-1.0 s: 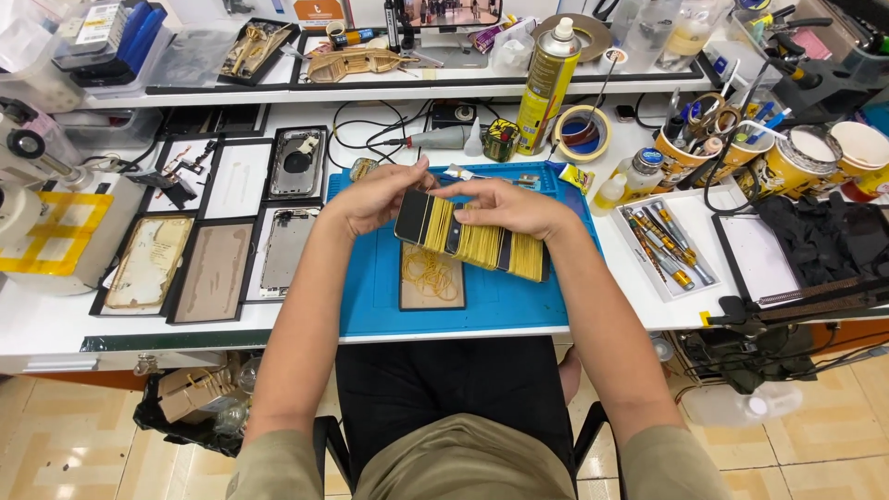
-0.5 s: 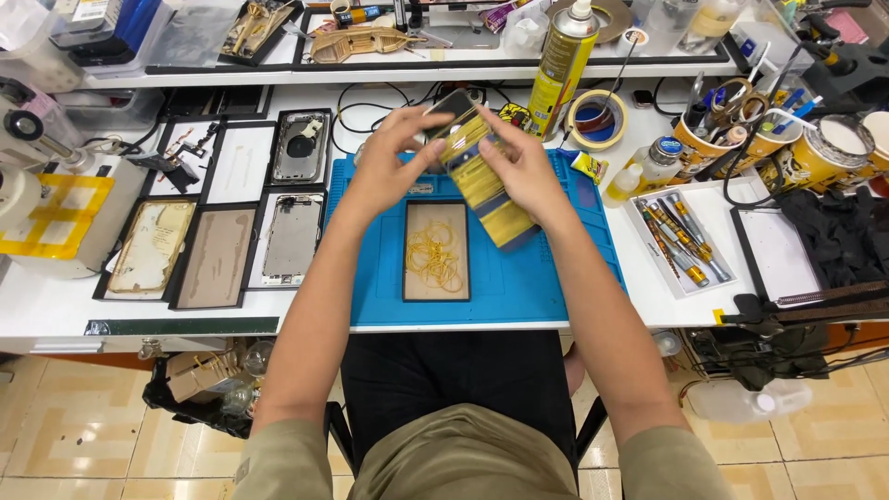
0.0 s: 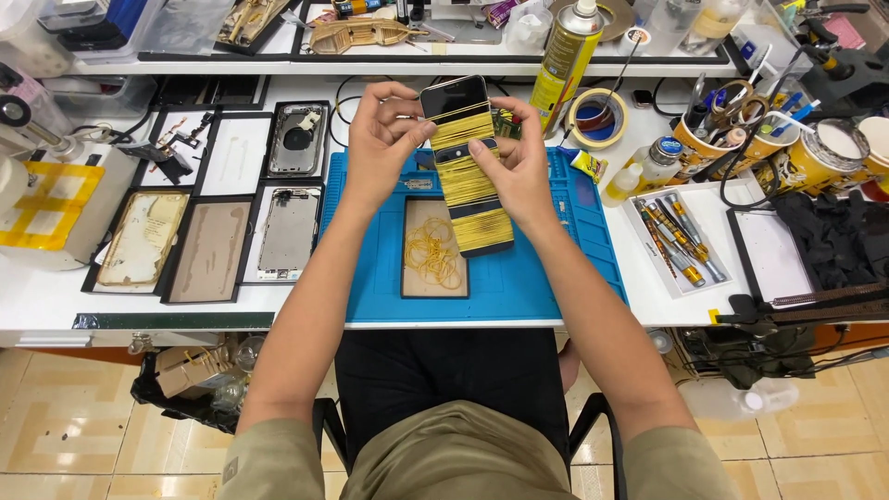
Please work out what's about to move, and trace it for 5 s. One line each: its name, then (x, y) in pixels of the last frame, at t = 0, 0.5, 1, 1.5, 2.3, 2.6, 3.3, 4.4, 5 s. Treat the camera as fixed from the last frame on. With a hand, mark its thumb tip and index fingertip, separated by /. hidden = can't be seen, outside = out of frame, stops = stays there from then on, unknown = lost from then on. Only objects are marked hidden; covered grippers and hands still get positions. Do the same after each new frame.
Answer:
phone wrapped in yellow rubber bands: (467, 165) (473, 168) (473, 168) (487, 170) (493, 182) (497, 182) (482, 220) (486, 214) (473, 181)
yellow rubber band: hidden hidden hidden hidden (444, 216) (448, 217) (442, 155) (450, 158) (447, 123)
left hand: (434, 126)/(413, 99) (433, 122)/(428, 117) (436, 127)/(429, 125) (451, 179)/(437, 186) (457, 206)/(454, 209) (461, 207)/(458, 217) (435, 134)/(442, 146) (448, 145)/(456, 153) (437, 121)/(428, 89)
right hand: (470, 143)/(491, 106) (485, 136)/(504, 104) (486, 135)/(505, 111) (496, 125)/(495, 116) (492, 134)/(487, 131) (495, 133)/(488, 130) (463, 181)/(440, 161) (463, 169)/(448, 148) (471, 137)/(467, 105)

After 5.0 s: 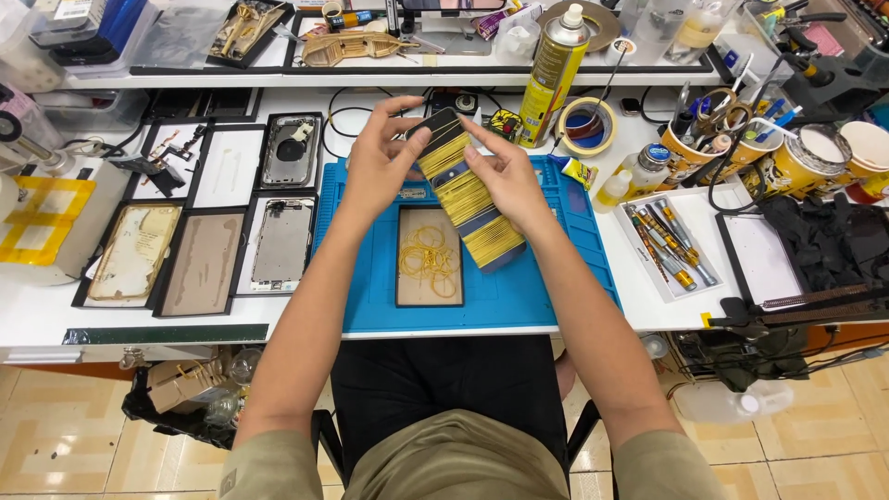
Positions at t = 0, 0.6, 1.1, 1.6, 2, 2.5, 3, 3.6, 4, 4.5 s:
phone wrapped in yellow rubber bands: (465, 190) (462, 178) (464, 174) (471, 174) (472, 174) (472, 173) (470, 174) (468, 168) (457, 172) (448, 166)
yellow rubber band: (439, 133) (446, 122) (452, 122) (460, 120) (463, 122) (463, 125) (463, 126) hidden hidden hidden
left hand: (429, 132)/(420, 100) (416, 120)/(422, 123) (427, 129)/(426, 122) (430, 135)/(427, 124) (431, 135)/(428, 126) (431, 136)/(428, 132) (431, 137)/(429, 131) (440, 141)/(423, 110) (428, 136)/(420, 111) (411, 125)/(431, 129)
right hand: (463, 147)/(458, 116) (472, 146)/(479, 113) (476, 143)/(488, 111) (483, 135)/(494, 110) (486, 137)/(500, 109) (489, 138)/(500, 119) (485, 137)/(498, 115) (476, 141)/(485, 135) (442, 185)/(455, 130) (420, 194)/(451, 115)

